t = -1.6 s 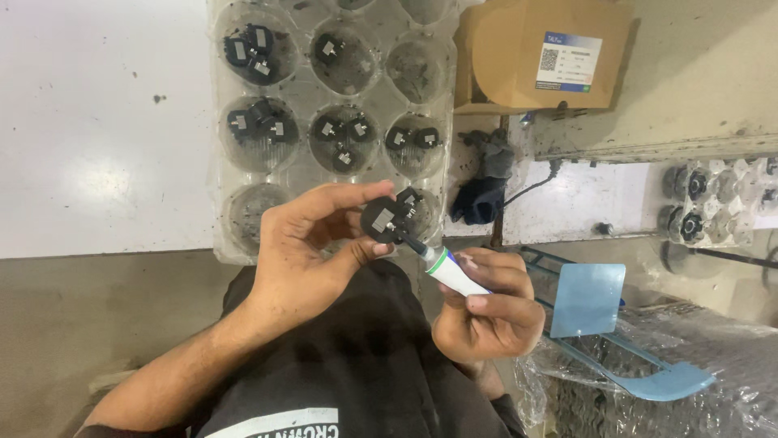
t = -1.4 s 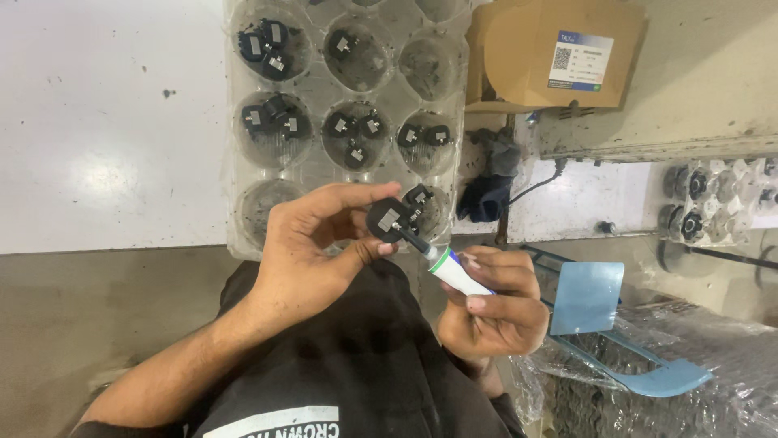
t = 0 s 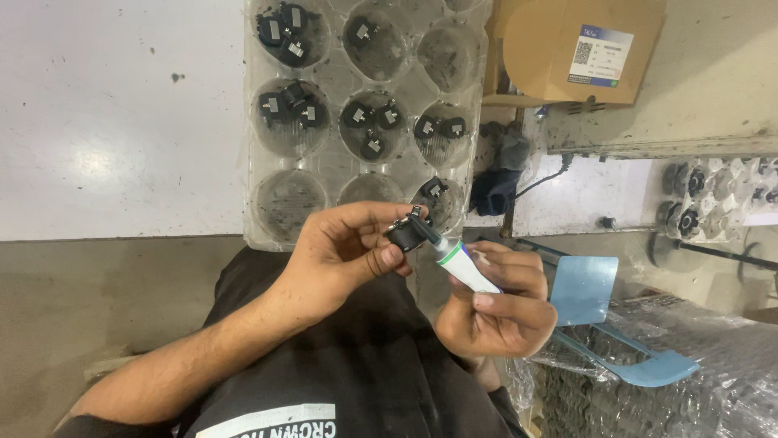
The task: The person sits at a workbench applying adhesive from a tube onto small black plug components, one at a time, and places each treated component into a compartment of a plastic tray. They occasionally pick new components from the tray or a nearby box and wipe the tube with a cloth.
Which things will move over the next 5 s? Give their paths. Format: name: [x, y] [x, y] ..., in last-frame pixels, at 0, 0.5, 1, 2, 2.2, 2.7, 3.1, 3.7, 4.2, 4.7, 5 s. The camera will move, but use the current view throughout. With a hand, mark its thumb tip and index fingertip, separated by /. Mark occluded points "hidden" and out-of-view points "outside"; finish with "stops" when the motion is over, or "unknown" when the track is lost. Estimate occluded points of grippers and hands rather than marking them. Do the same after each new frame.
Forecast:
white adhesive tube with black nozzle: [462, 265] [463, 262] [585, 291] [603, 275] [603, 270] [536, 256] [509, 265] [475, 276] [460, 283] [452, 283] [474, 274]
small black plug component: [407, 231] [403, 227] [425, 136] [444, 155] stops
small black plug component: [453, 128] [453, 128] [453, 128] [463, 127] [464, 127] [475, 203] [438, 206] [411, 222] [395, 227] [388, 224] [397, 230]
left hand: [399, 252]/[415, 211] [396, 245]/[413, 211] [422, 158]/[421, 123] [438, 140]/[440, 118] [462, 138]/[466, 110] [482, 226]/[495, 163] [434, 220]/[450, 171] [400, 243]/[421, 191] [389, 250]/[408, 198] [392, 251]/[400, 195] [392, 257]/[403, 207]
right hand: [458, 265]/[492, 289] [457, 259]/[490, 283] [586, 296]/[607, 324] [608, 281]/[630, 305] [607, 277]/[626, 294] [531, 264]/[572, 277] [502, 267]/[541, 293] [468, 269]/[503, 299] [453, 277]/[482, 308] [446, 279]/[478, 308] [467, 278]/[500, 300]

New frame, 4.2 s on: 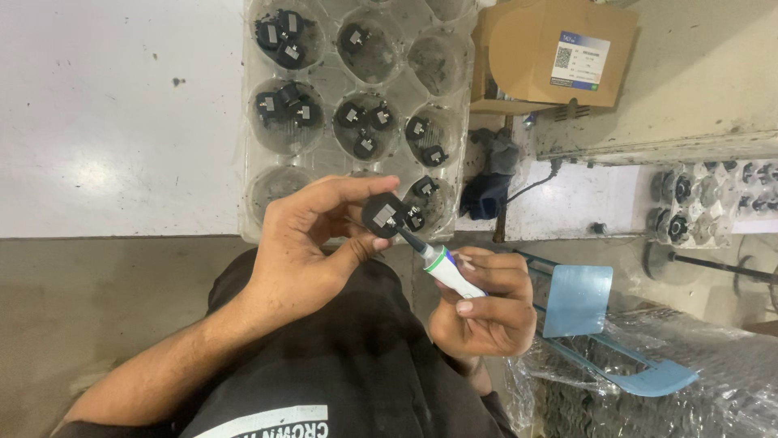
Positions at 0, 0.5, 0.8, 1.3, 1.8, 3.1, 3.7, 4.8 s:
white adhesive tube with black nozzle: [449, 270] [441, 270] [462, 260] [453, 257] [458, 257] [587, 216] [552, 196] [467, 238]
small black plug component: [384, 214] [377, 214] [386, 220] [395, 227] [399, 225] [447, 132] stops
small black plug component: [306, 112] [306, 112] [306, 112] [306, 112] [306, 112] [306, 112] [300, 113] [382, 187]
left hand: [379, 238]/[396, 185] [382, 240]/[389, 185] [382, 246]/[392, 198] [387, 248]/[403, 208] [389, 242]/[406, 207] [405, 121]/[420, 84] [312, 114]/[282, 112] [383, 208]/[375, 159]
right hand: [442, 265]/[470, 294] [434, 266]/[466, 293] [454, 264]/[487, 285] [445, 257]/[478, 283] [453, 253]/[483, 278] [583, 222]/[612, 237] [552, 204]/[583, 217] [461, 239]/[511, 250]

